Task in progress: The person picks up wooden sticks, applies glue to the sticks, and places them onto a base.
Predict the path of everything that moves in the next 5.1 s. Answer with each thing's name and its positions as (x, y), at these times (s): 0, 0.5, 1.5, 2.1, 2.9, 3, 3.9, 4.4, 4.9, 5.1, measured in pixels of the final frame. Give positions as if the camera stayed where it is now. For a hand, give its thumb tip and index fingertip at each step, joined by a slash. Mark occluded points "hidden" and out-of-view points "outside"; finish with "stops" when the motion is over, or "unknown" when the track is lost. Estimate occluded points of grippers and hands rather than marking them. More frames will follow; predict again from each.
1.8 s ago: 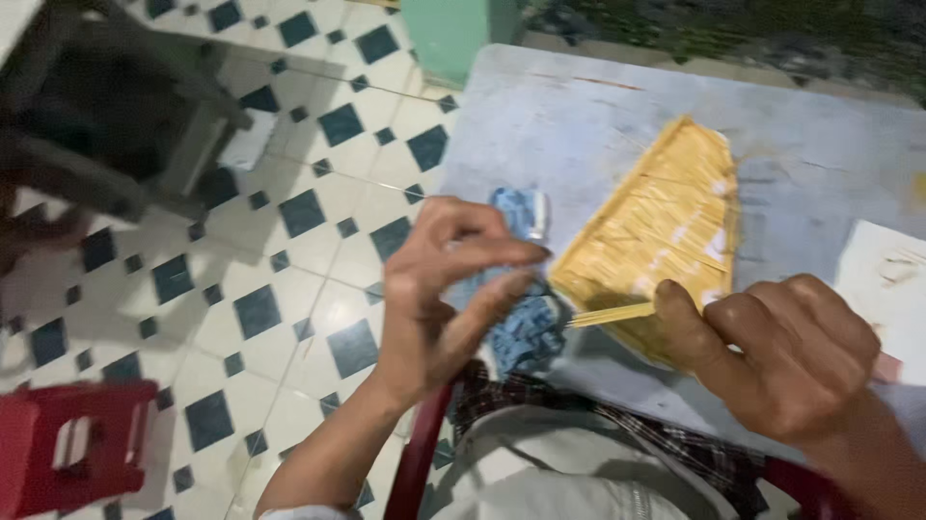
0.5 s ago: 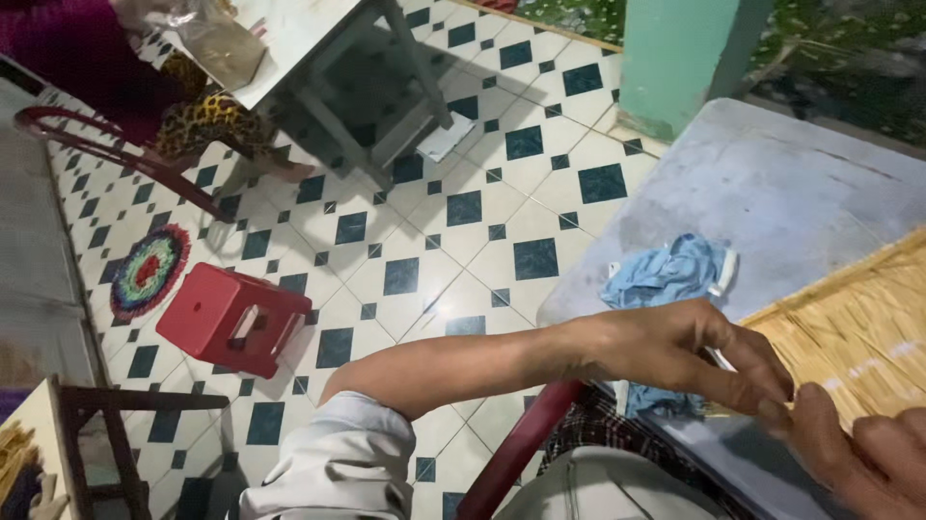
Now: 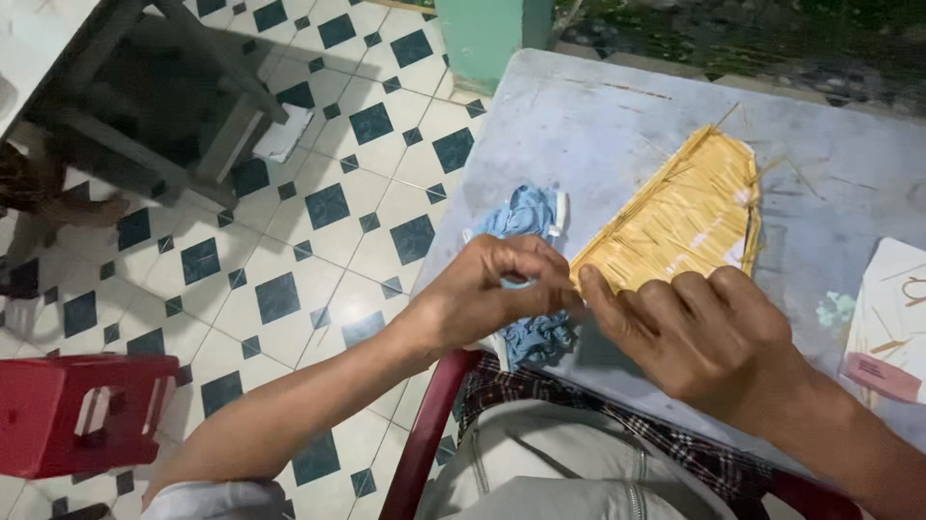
small bundle of thin wooden sticks: (576, 293) (590, 273) (576, 269) hidden hidden hidden (752, 180) (732, 171) (712, 187) (692, 219)
left hand: (571, 302)/(581, 301) (582, 285)/(576, 292) (579, 252)/(604, 271) (576, 253)/(587, 273) (588, 249)/(603, 262) (594, 248)/(608, 261) (751, 187)/(734, 202) (726, 171)/(726, 187) (697, 180)/(703, 175) (644, 166)/(651, 162)
right hand: (622, 290)/(583, 268) (607, 277)/(623, 283) (672, 257)/(627, 217) (696, 240)/(600, 218) (700, 261)/(621, 233) (702, 257)/(620, 239) (780, 152)/(773, 172) (769, 148)/(775, 192) (732, 195)/(736, 198) (718, 227)/(719, 230)

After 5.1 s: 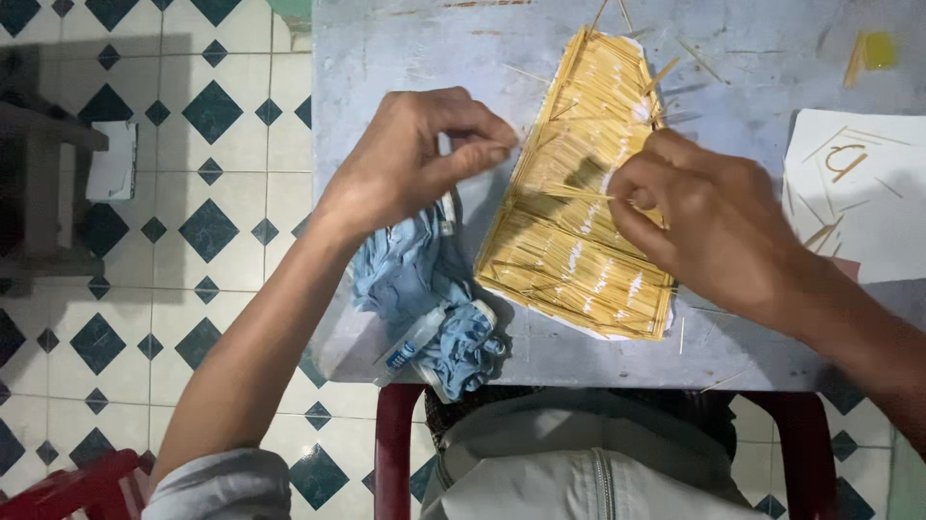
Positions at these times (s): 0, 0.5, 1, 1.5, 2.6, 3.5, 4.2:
small bundle of thin wooden sticks: (586, 195) (571, 179) (552, 179) (554, 177) (557, 180) (553, 181) (549, 181)
left hand: (507, 156)/(514, 146) (512, 169)/(524, 152) (527, 184)/(539, 156) (527, 178)/(534, 168) (515, 179)/(524, 172) (514, 174)/(520, 167) (496, 166)/(512, 163)
right hand: (618, 198)/(620, 201) (603, 183)/(607, 197) (588, 183)/(594, 193) stops

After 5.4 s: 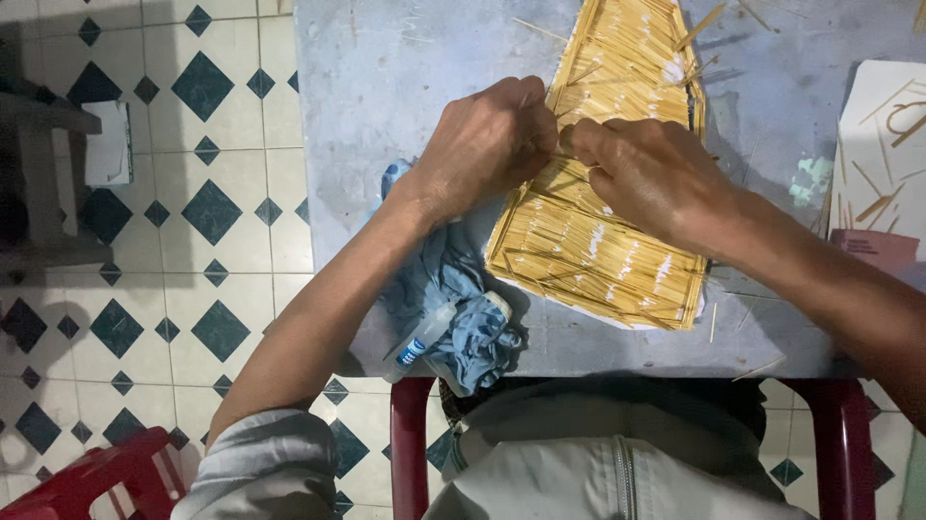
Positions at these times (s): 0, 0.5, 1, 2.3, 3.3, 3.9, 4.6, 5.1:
left hand: (533, 146)/(546, 147) (522, 147)/(535, 146) (496, 129)/(514, 121) (506, 414)/(510, 392) (401, 285)/(397, 280) (417, 266)/(403, 271) (420, 243)/(403, 256) (426, 235)/(404, 251)
right hand: (609, 167)/(602, 167) (605, 163)/(608, 173) (634, 160)/(619, 164) (737, 465)/(717, 443) (489, 320)/(453, 305) (488, 318)/(478, 318) (471, 324)/(474, 334) (476, 319)/(478, 322)

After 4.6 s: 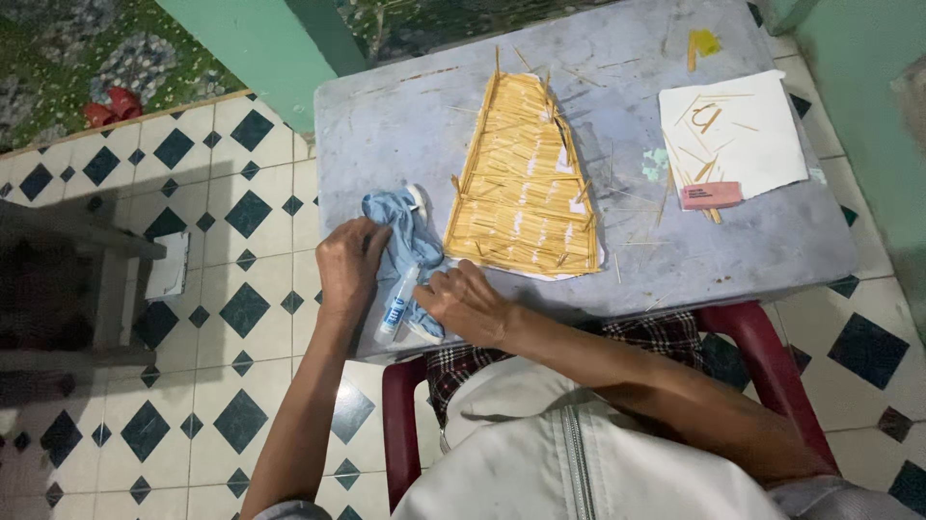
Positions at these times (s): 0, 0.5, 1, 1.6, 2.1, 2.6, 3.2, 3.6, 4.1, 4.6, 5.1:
crumpled blue cloth: (404, 260) (402, 252) (405, 256) (461, 263) (427, 268) (411, 272) (414, 243) (409, 249) (374, 199) (370, 209) (370, 209)
small glue bottle with blue label: (396, 306) (396, 306) (396, 306) (396, 306) (457, 381) (403, 359) (364, 221) (348, 201) (326, 180) (326, 188) (361, 270)
left hand: (387, 228)/(377, 238) (392, 224)/(376, 234) (379, 211)/(376, 217) (399, 201)/(393, 180) (458, 386)/(438, 363) (406, 373)/(394, 362) (368, 232)/(361, 211) (352, 206)/(337, 185) (329, 187)/(338, 174) (341, 196)/(334, 177) (378, 273)/(358, 260)
right hand: (431, 290)/(434, 297) (436, 290)/(438, 289) (454, 299)/(444, 283) (561, 300)/(536, 276) (495, 314)/(462, 292) (464, 306)/(436, 282) (405, 324)/(388, 301) (426, 323)/(399, 304) (374, 279)/(364, 261) (481, 358)/(487, 370) (671, 244)/(666, 236)

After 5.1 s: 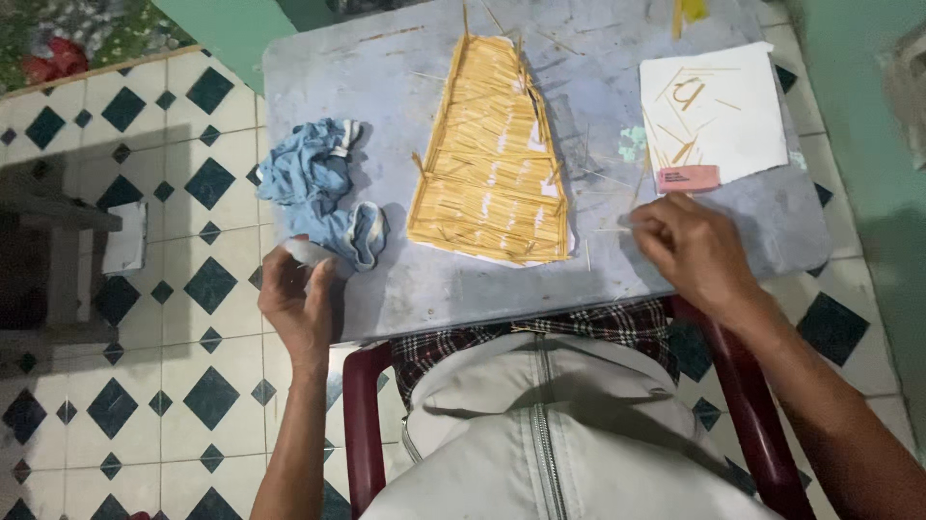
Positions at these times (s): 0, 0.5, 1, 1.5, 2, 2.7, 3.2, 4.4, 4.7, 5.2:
small glue bottle with blue label: (311, 256) (301, 282) (322, 251) (331, 251) stops
small pink box: (687, 178) (687, 178) (687, 178) (687, 178) (687, 178) (687, 178) (687, 178) (710, 152) (723, 121) (716, 121)
few thin wooden sticks: hidden hidden hidden hidden (687, 211) (731, 238) (705, 241) (766, 214) (772, 215) (773, 213)
left hand: (327, 260)/(305, 245) (326, 276)/(306, 262) (343, 253)/(317, 238) (344, 298)/(268, 272) (645, 298)/(636, 294) (658, 263)/(653, 264) (696, 259)/(697, 250) (715, 167)/(740, 127) (735, 118)/(742, 111) (643, 187)/(636, 184)

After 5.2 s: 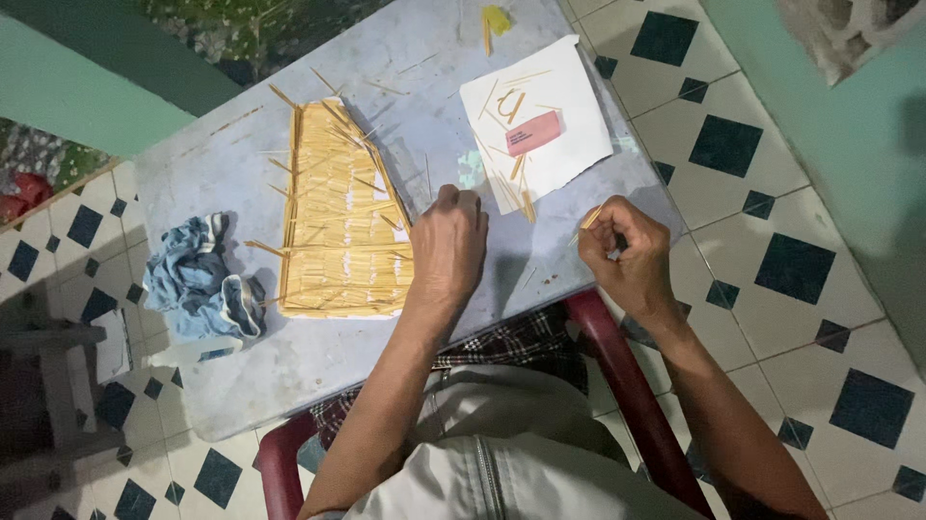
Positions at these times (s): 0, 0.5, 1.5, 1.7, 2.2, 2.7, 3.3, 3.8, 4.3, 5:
few thin wooden sticks: (590, 218) (584, 217) (524, 230) (528, 222) (529, 220) (527, 239) (538, 247) (537, 254) (536, 262) (533, 253)
left hand: (479, 215)/(473, 213) (471, 219)/(469, 222) (518, 219)/(520, 221) (520, 224)/(524, 219) (526, 229)/(523, 221) (532, 245)/(527, 234) (538, 250)/(543, 245) (541, 255)/(541, 257) (538, 257)/(540, 258) (534, 251)/(526, 254)
right hand: (584, 229)/(594, 237) (578, 227)/(590, 237) (526, 240)/(527, 237) (525, 235)/(529, 234) (523, 238)/(532, 242) (526, 251)/(535, 248) (541, 246)/(534, 238) (532, 256)/(534, 252) (533, 262)/(531, 254) (538, 247)/(536, 247)

